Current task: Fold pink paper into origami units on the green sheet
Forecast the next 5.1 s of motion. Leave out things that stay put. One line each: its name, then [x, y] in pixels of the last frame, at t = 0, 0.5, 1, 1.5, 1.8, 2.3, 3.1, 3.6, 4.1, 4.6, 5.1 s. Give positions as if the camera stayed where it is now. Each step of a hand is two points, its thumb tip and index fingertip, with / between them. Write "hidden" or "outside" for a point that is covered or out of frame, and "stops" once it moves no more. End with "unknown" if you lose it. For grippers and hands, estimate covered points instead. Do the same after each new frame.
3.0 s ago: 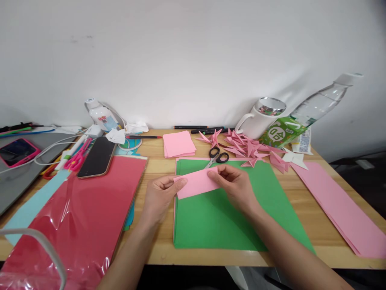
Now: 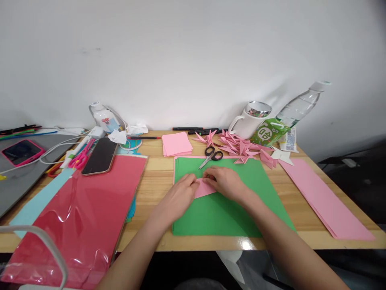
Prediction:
folded pink paper: [203, 188] [202, 187] [203, 187] [204, 187] [205, 188] [196, 191] [192, 192] [198, 190] [182, 159] [189, 168] [196, 174]
left hand: [198, 187]/[201, 193] [205, 194]/[200, 195] [205, 192]/[203, 192] [205, 192]/[202, 192] [205, 193]/[201, 193] [198, 206]/[206, 188] [189, 205]/[199, 194] [178, 192]/[181, 178] [189, 163]/[191, 163] [190, 168]/[194, 164] [197, 190]/[203, 166]
right hand: [206, 179]/[206, 181] [210, 193]/[210, 193] [208, 192]/[212, 194] [214, 191]/[217, 194] [218, 184]/[219, 188] [204, 190]/[203, 190] [202, 190]/[201, 187] [203, 193]/[204, 184] [182, 183]/[181, 177] [200, 159]/[200, 165] [200, 164]/[199, 152]

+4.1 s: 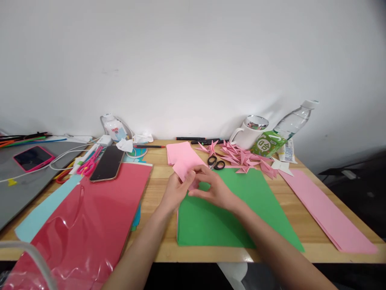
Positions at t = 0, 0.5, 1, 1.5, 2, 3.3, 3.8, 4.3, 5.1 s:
folded pink paper: [189, 168] [195, 176] [202, 182] [198, 192] [197, 193] [197, 193] [197, 191] stops
left hand: [196, 171]/[197, 171] [196, 176]/[199, 172] [203, 198]/[208, 174] [198, 178]/[197, 179] [196, 178]/[196, 174] [196, 178]/[197, 175] [202, 185]/[200, 179] [205, 189]/[201, 183] [207, 193]/[203, 187]
right hand: [189, 190]/[188, 185] [205, 168]/[205, 174] [205, 172]/[203, 161] [198, 181]/[200, 174] [200, 179]/[202, 174] [200, 179]/[204, 176] stops

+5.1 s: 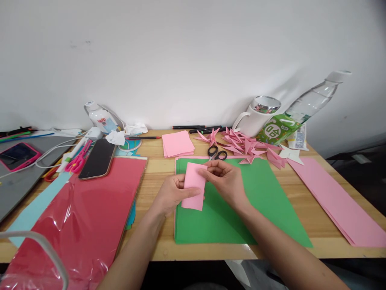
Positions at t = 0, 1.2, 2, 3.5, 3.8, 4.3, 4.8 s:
folded pink paper: [194, 186] [194, 186] [192, 185] [195, 199] [195, 197] [194, 195] [197, 199]
left hand: [205, 192]/[201, 183] [206, 193]/[201, 182] [194, 196]/[188, 180] [190, 210]/[199, 199] [192, 216]/[198, 198] [192, 211]/[200, 197] [192, 212]/[194, 198]
right hand: [198, 173]/[203, 168] [197, 173]/[203, 167] [205, 186]/[212, 176] [209, 207]/[196, 198] [204, 209]/[192, 193] [207, 205]/[193, 189] [224, 206]/[208, 189]

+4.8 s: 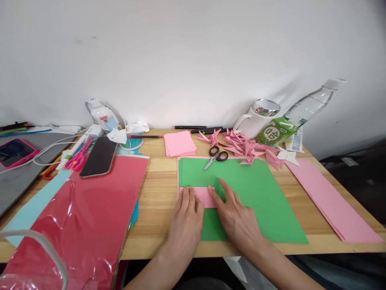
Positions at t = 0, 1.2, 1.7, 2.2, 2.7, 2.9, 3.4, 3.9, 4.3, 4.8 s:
folded pink paper: [200, 197] [201, 198] [201, 205] [202, 217] [199, 213] [195, 202] [187, 179] [176, 164] [173, 161] [171, 159]
black-handled scissors: [215, 157] [215, 157] [215, 157] [215, 157] [215, 157] [215, 157] [212, 159] [218, 143] [200, 161] [208, 163]
left hand: [195, 211]/[196, 197] [189, 211]/[190, 200] [189, 207]/[190, 198] [197, 215]/[195, 206] [201, 206]/[194, 206] [197, 190]/[183, 201] [186, 173]/[182, 183] [173, 161]/[176, 165] [175, 162]/[177, 161] [175, 161]/[178, 161]
right hand: [226, 205]/[210, 188] [224, 201]/[214, 188] [215, 197]/[208, 187] [200, 202]/[202, 200] [202, 196]/[200, 199] [192, 182]/[193, 183] [224, 155]/[209, 152] [220, 149]/[213, 137] [185, 169]/[193, 158] [190, 167]/[197, 155]

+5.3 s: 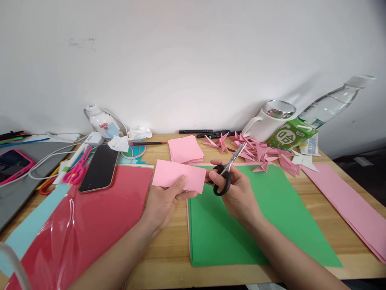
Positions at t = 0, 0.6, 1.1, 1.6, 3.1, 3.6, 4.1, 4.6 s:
folded pink paper: [179, 176] [177, 176] [178, 176] [178, 175] [179, 169] [170, 162] stops
black-handled scissors: [226, 172] [220, 179] [218, 182] [215, 184] [223, 183] [207, 190] [203, 197] [204, 198]
left hand: [189, 177]/[186, 172] [189, 176]/[184, 170] [186, 175]/[187, 183] [192, 179]/[190, 180] [195, 181]/[192, 178] [184, 173]/[181, 171] stops
right hand: [209, 174]/[211, 164] [200, 184]/[207, 169] [198, 188]/[205, 173] [195, 191]/[202, 176] [201, 189]/[210, 174] [193, 200]/[194, 183] [194, 210]/[187, 195] [194, 212]/[188, 195]

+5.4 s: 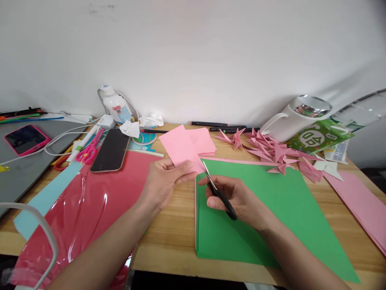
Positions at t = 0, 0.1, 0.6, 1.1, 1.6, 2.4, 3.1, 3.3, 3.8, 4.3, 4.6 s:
folded pink paper: [182, 151] [181, 151] [181, 151] [181, 151] [180, 151] [186, 157] [189, 159] [195, 164] [195, 165] stops
black-handled scissors: [216, 191] [216, 191] [215, 190] [215, 189] [215, 188] [215, 188] [222, 182] [227, 178] [231, 176] [229, 179] [233, 176]
left hand: [196, 163]/[193, 161] [196, 163]/[193, 160] [195, 163]/[192, 161] [195, 163]/[192, 161] [196, 163]/[192, 160] [199, 167]/[196, 165] [202, 169]/[200, 166] [208, 174]/[208, 170] [204, 170]/[204, 169] [196, 161]/[194, 158] [197, 163]/[192, 156]
right hand: [206, 202]/[199, 188] [206, 201]/[199, 188] [205, 201]/[200, 189] [204, 201]/[200, 190] [203, 200]/[200, 190] [203, 199]/[200, 189] [206, 186]/[208, 179] [207, 185]/[212, 173] [210, 182]/[216, 172] [208, 186]/[215, 177] [213, 181]/[214, 174]

